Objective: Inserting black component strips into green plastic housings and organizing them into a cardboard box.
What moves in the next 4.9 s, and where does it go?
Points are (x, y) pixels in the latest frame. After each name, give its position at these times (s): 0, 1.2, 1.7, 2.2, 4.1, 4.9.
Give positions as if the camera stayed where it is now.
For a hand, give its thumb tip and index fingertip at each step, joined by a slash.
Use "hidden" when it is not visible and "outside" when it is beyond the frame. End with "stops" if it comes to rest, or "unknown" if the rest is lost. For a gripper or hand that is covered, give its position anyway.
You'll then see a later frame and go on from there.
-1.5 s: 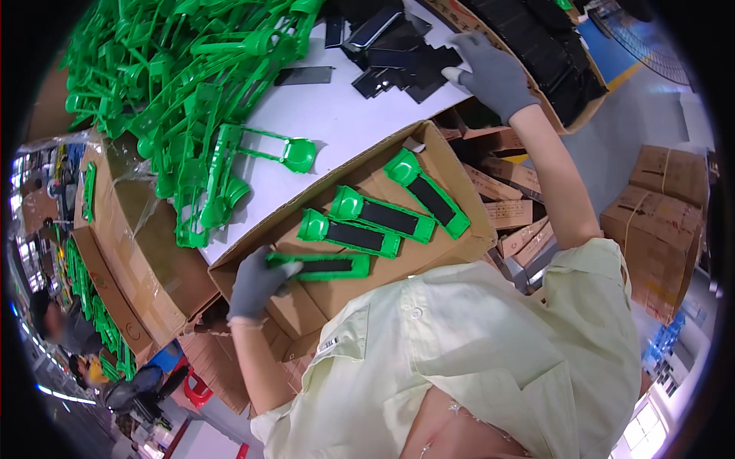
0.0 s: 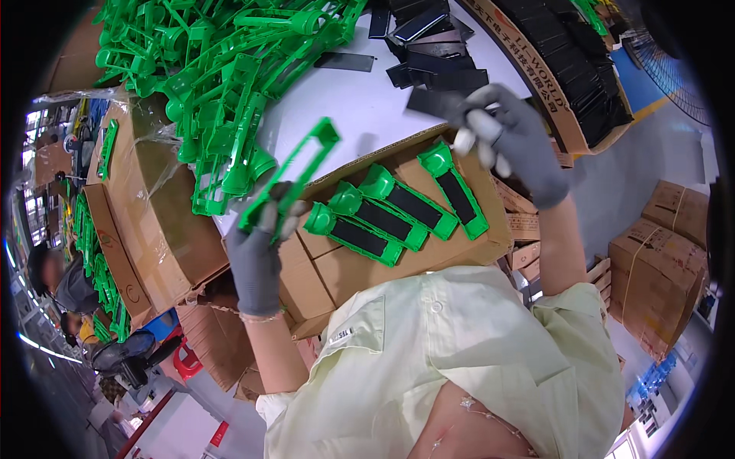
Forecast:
green plastic housing: (293, 178) (389, 194) (391, 205) (371, 244) (298, 236) (298, 236)
green plastic housing: hidden hidden hidden hidden (409, 201) (391, 194)
black rectangular strip: (439, 104) (407, 192) (400, 202) (380, 245) hidden hidden
black rectangular strip: (459, 80) (459, 80) (459, 80) (459, 80) (484, 161) (404, 196)
left hand: (270, 202)/(272, 182) (364, 210)/(369, 208) (367, 216)/(370, 201) (349, 256)/(352, 241) (341, 208)/(384, 193) (364, 213)/(370, 192)
right hand: (472, 120)/(464, 109) (430, 184)/(425, 169) (443, 169)/(456, 129) (411, 239)/(416, 220) (516, 166)/(491, 170) (423, 187)/(432, 174)

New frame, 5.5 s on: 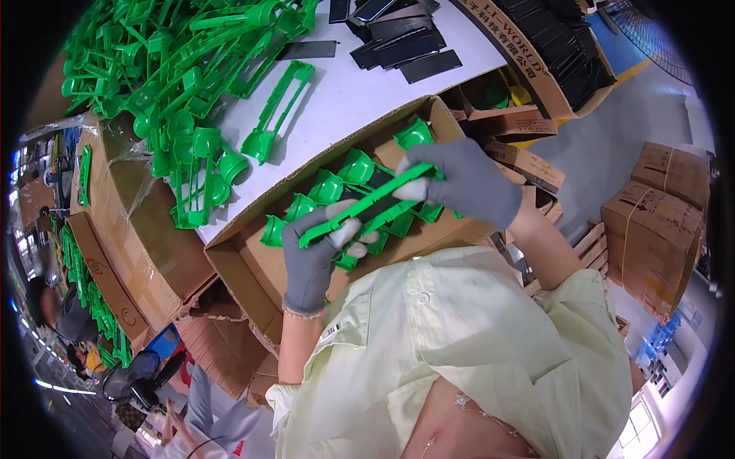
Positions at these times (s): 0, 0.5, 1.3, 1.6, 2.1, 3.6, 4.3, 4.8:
green plastic housing: (367, 209) (381, 209) (386, 190) (386, 190) (386, 190) hidden hidden hidden
green plastic housing: (278, 111) (278, 111) (285, 105) (311, 119) (367, 155) (379, 194) stops
green plastic housing: hidden hidden hidden hidden hidden (189, 182) (193, 186) (171, 225)
black rectangular strip: (374, 208) (392, 207) (392, 195) (392, 195) (392, 195) hidden hidden hidden
black rectangular strip: (431, 65) (431, 65) (420, 83) (434, 76) (386, 150) (385, 197) stops
black rectangular strip: hidden hidden hidden hidden hidden (417, 59) (417, 59) (419, 97)
left hand: (352, 222)/(353, 201) (360, 207)/(362, 195) (261, 146)/(252, 133) (277, 159)/(279, 139) (339, 183)/(341, 164) (341, 177)/(305, 169) (209, 144)/(179, 145) (174, 262)/(149, 241)
right hand: (401, 196)/(403, 164) (435, 189)/(443, 170) (427, 87)/(424, 68) (430, 71)/(424, 57) (409, 142)/(403, 133) (432, 61)/(421, 40) (431, 54)/(422, 40) (436, 99)/(432, 89)

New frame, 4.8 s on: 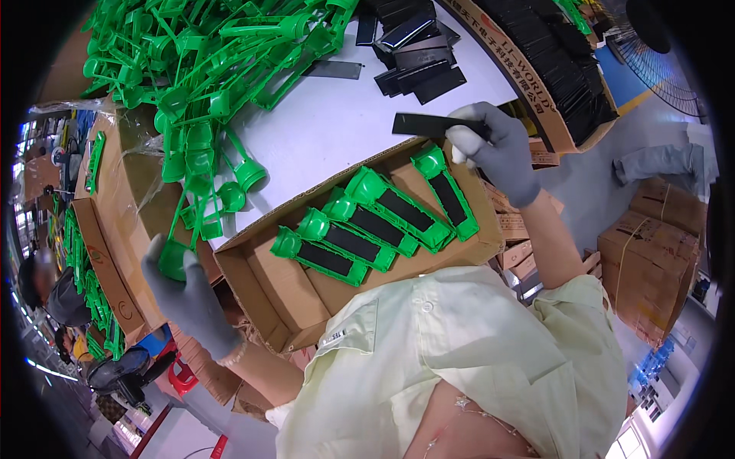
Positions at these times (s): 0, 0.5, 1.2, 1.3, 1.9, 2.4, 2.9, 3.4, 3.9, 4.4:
green plastic housing: (186, 224) (393, 219) (384, 204) (382, 202) (387, 199) (389, 208) (367, 248) (282, 295) (288, 273) (288, 273)
green plastic housing: (204, 193) (204, 193) (204, 193) (204, 193) (204, 193) (204, 193) (204, 193) (204, 193) (206, 192) (156, 215)
black rectangular strip: (436, 126) (408, 159) (395, 206) (395, 201) (397, 201) (403, 209) (370, 251) (291, 294) (300, 276) (300, 276)
left hand: (185, 261)/(162, 237) (363, 237)/(363, 206) (360, 230)/(357, 204) (357, 229)/(355, 202) (361, 229)/(360, 201) (362, 230)/(358, 210) (339, 260)/(337, 245) (273, 292)/(264, 286) (204, 158)/(178, 152) (134, 227)/(123, 206)
right hand: (453, 130)/(449, 120) (425, 161)/(420, 151) (418, 190)/(417, 182) (415, 188)/(416, 179) (416, 186)/(417, 172) (423, 209)/(444, 159) (397, 238)/(408, 221) (444, 106)/(436, 86) (451, 92)/(438, 76) (445, 96)/(437, 84)

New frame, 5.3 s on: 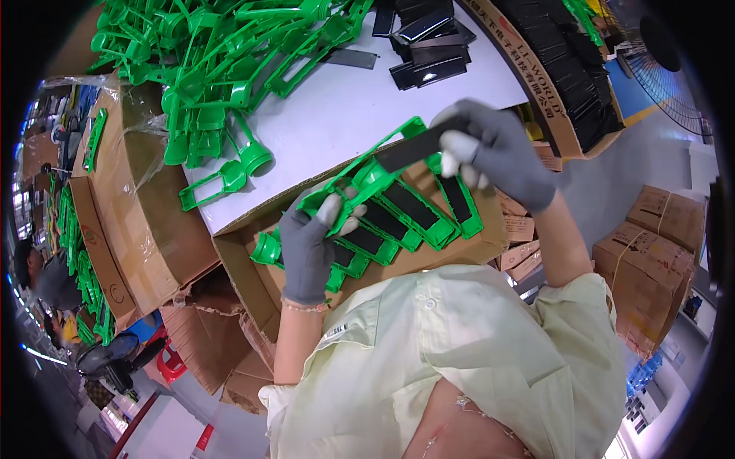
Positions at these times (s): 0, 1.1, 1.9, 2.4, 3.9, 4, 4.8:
green plastic housing: (362, 172) (388, 189) (314, 260) (319, 243) stops
green plastic housing: (214, 185) (214, 185) (214, 185) (225, 182) (237, 190) (295, 175) (374, 183)
black rectangular strip: (419, 145) (402, 192) (321, 261) (323, 245) stops
black rectangular strip: hidden hidden hidden hidden (429, 70) (417, 144) (385, 189)
left hand: (329, 198)/(336, 183) (370, 210)/(369, 193) (294, 253)/(286, 246) (225, 168)/(220, 148) (199, 208)/(184, 181) (254, 202)/(253, 180) (345, 212)/(349, 189)
right hand: (451, 136)/(435, 124) (424, 180)/(419, 167) (403, 234)/(403, 197) (449, 78)/(443, 58) (450, 90)/(450, 75) (437, 137)/(428, 130) (408, 176)/(408, 163)

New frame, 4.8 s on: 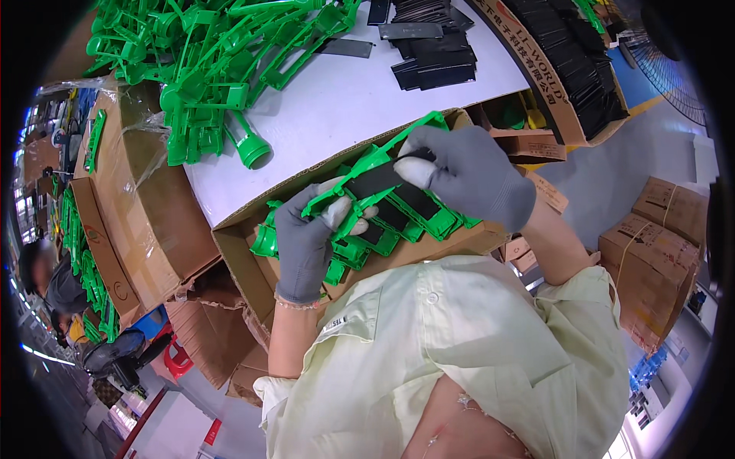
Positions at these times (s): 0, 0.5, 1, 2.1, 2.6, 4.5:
green plastic housing: (373, 172) (380, 179) (380, 197) (346, 220) stops
green plastic housing: hidden hidden hidden (189, 76) (194, 118) (378, 231)
black rectangular strip: (385, 178) (391, 184) (382, 204) (359, 224) stops
black rectangular strip: (411, 31) (411, 31) (411, 31) (402, 22) (428, 82) (386, 235)
left hand: (343, 202)/(348, 179) (351, 205)/(353, 183) (355, 214)/(355, 197) (194, 102)/(176, 91) (182, 144)/(177, 132) (360, 239)/(356, 226)
right hand: (407, 164)/(407, 151) (414, 172)/(415, 157) (421, 169)/(434, 144) (396, 33)/(393, 13) (448, 64)/(449, 74) (416, 220)/(427, 210)

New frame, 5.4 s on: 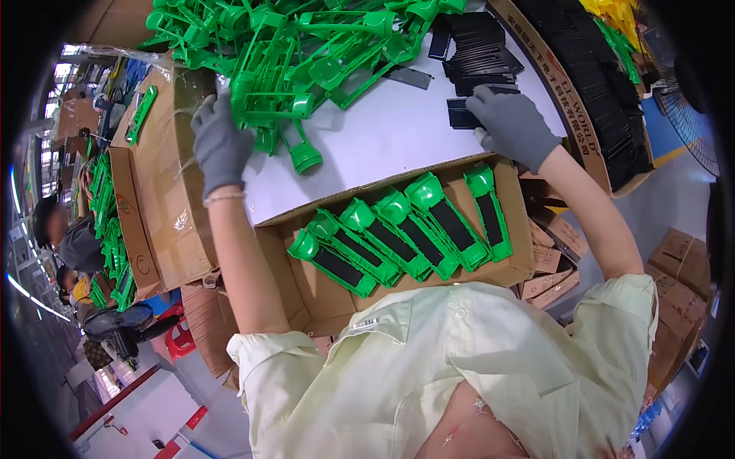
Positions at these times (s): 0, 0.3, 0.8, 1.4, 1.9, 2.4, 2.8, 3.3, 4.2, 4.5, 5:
green plastic housing: (246, 86) (241, 101) (221, 79) (436, 194) (433, 187) (438, 198) (428, 195) (438, 205) (462, 227) (482, 216) (482, 216)
black rectangular strip: (485, 109) (491, 99) (477, 86) (460, 120) (458, 194) (451, 202) (470, 193) (451, 209) (466, 231) (486, 223) (486, 223)
left hand: (253, 121)/(235, 95) (236, 152)/(223, 148) (209, 114)/(194, 116) (400, 203)/(385, 166) (394, 207)/(400, 189) (411, 218)/(415, 208) (401, 213)/(404, 200) (420, 219)/(422, 208) (453, 212)/(446, 176) (437, 177)/(430, 138) (258, 112)/(276, 79)
right hand: (488, 129)/(481, 111) (507, 109)/(504, 89) (512, 90)/(511, 86) (485, 127)/(489, 120) (488, 184)/(481, 177) (474, 190)/(472, 188) (494, 187)/(490, 184) (477, 194)/(476, 186) (507, 181)/(513, 161) (496, 129)/(490, 109) (495, 112)/(491, 101)

